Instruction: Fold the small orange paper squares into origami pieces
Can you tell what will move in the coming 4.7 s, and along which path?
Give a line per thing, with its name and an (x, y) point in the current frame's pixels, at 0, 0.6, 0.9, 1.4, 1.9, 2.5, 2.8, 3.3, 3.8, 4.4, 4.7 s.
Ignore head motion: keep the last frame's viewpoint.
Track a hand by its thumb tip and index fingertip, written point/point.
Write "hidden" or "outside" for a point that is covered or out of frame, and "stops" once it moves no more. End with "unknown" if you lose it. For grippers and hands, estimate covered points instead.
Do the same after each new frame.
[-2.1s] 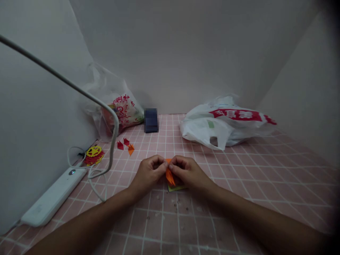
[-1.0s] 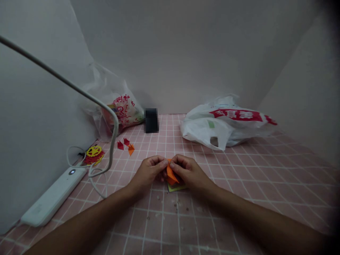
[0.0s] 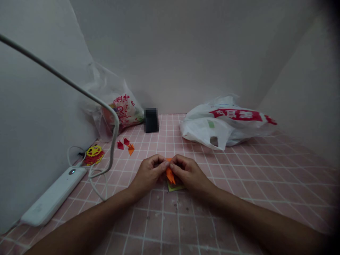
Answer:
folded orange origami paper: (170, 174) (169, 170) (167, 166) (168, 157) (170, 159) (169, 160) (168, 163) (169, 165) (170, 164) stops
left hand: (170, 162)/(168, 167) (165, 159)/(164, 164) (158, 156)/(158, 160) (159, 161)/(159, 160) (164, 163)/(163, 156) (166, 163)/(164, 166) (167, 160)/(163, 165) (169, 161)/(165, 167) (167, 160)/(167, 158) (169, 160)/(167, 157) (170, 161)/(166, 160)
right hand: (168, 165)/(173, 170) (170, 160)/(173, 166) (168, 161)/(174, 173) (171, 159)/(175, 161) (174, 161)/(174, 161) (175, 163)/(174, 163) (172, 163)/(174, 164) (173, 162)/(172, 166) (172, 160)/(175, 164) (173, 158)/(174, 156) (169, 164)/(172, 161)

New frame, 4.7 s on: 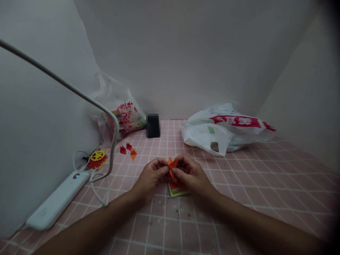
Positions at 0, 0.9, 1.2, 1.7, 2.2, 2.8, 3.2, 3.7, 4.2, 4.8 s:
left hand: (172, 166)/(168, 165) (172, 168)/(168, 168) (171, 168)/(169, 169) (171, 168)/(169, 169) (170, 168)/(168, 167) (176, 172)/(170, 170) (173, 171)/(169, 172) (169, 168)/(170, 170) stops
right hand: (171, 169)/(174, 166) (174, 168)/(173, 170) (174, 168)/(173, 168) (177, 169)/(174, 171) (176, 171)/(172, 171) (177, 163)/(177, 166) (178, 163)/(179, 166) (174, 167)/(175, 168) (176, 170)/(174, 172) (176, 169)/(173, 173)

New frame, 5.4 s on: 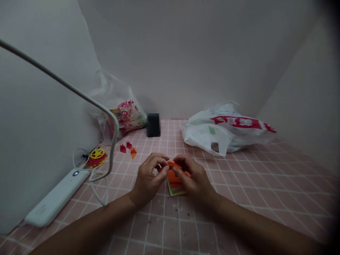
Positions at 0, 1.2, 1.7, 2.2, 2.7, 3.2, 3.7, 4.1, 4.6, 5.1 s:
folded orange origami paper: (173, 166) (172, 171) (169, 167) (171, 171) (169, 167) (170, 169) (172, 172) (173, 175) (171, 175) (170, 175)
left hand: (166, 166)/(168, 168) (170, 165)/(168, 160) (165, 160)/(164, 159) (172, 165)/(172, 166) (169, 161)/(166, 168) (171, 165)/(167, 169) (175, 169)/(171, 173) (176, 171)/(172, 176) (173, 168)/(171, 175) (172, 168)/(170, 176)
right hand: (174, 168)/(173, 166) (171, 167)/(177, 172) (171, 162)/(176, 174) (173, 163)/(179, 170) (170, 167)/(175, 171) (173, 169)/(176, 173) (173, 168)/(175, 167) (173, 166)/(176, 168) (173, 167)/(172, 166) (172, 168)/(173, 168)

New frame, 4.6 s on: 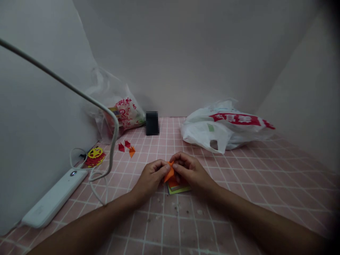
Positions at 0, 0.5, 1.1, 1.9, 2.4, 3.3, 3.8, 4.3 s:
folded orange origami paper: (169, 173) (169, 173) (170, 174) (172, 171) (169, 166) (177, 177) (182, 178) (179, 176)
left hand: (172, 166)/(170, 174) (171, 166)/(169, 174) (170, 167)/(168, 176) (176, 171)/(170, 176) (176, 171)/(171, 176) (175, 171)/(171, 179) (177, 183)/(183, 180) (177, 173)/(174, 176)
right hand: (171, 166)/(171, 164) (171, 166)/(172, 166) (171, 163)/(175, 171) (172, 161)/(178, 169) (168, 164)/(174, 170) (182, 166)/(187, 179) (184, 170)/(186, 183) (182, 173)/(185, 177)

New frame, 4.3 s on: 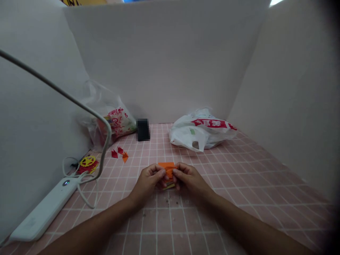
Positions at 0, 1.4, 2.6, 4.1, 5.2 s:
left hand: (167, 170)/(164, 174) (164, 171)/(163, 174) (169, 178)/(168, 180) (170, 173)/(167, 174) (171, 175)/(167, 176)

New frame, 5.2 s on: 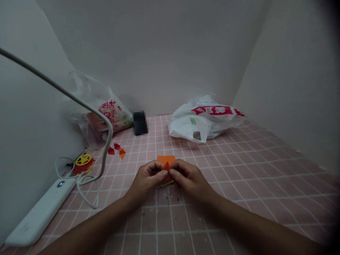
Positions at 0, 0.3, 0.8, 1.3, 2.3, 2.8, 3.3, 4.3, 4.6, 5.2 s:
folded orange origami paper: (167, 169) (169, 169) (171, 176) (169, 171) (165, 168) (170, 173) (169, 170) stops
left hand: (169, 172)/(165, 172) (170, 174)/(167, 178) (176, 181)/(169, 183) (169, 170)/(164, 177) (164, 166)/(159, 175) (169, 171)/(163, 180) (167, 168)/(161, 175) (168, 167)/(165, 175) (168, 166)/(167, 178) (167, 166)/(166, 178)
right hand: (169, 172)/(169, 175) (170, 170)/(174, 176) (170, 166)/(174, 176) (171, 166)/(175, 174) (178, 156)/(179, 168) (172, 166)/(178, 180) (174, 161)/(179, 175) (168, 169)/(171, 172) (168, 170)/(170, 173) (167, 171)/(168, 173)

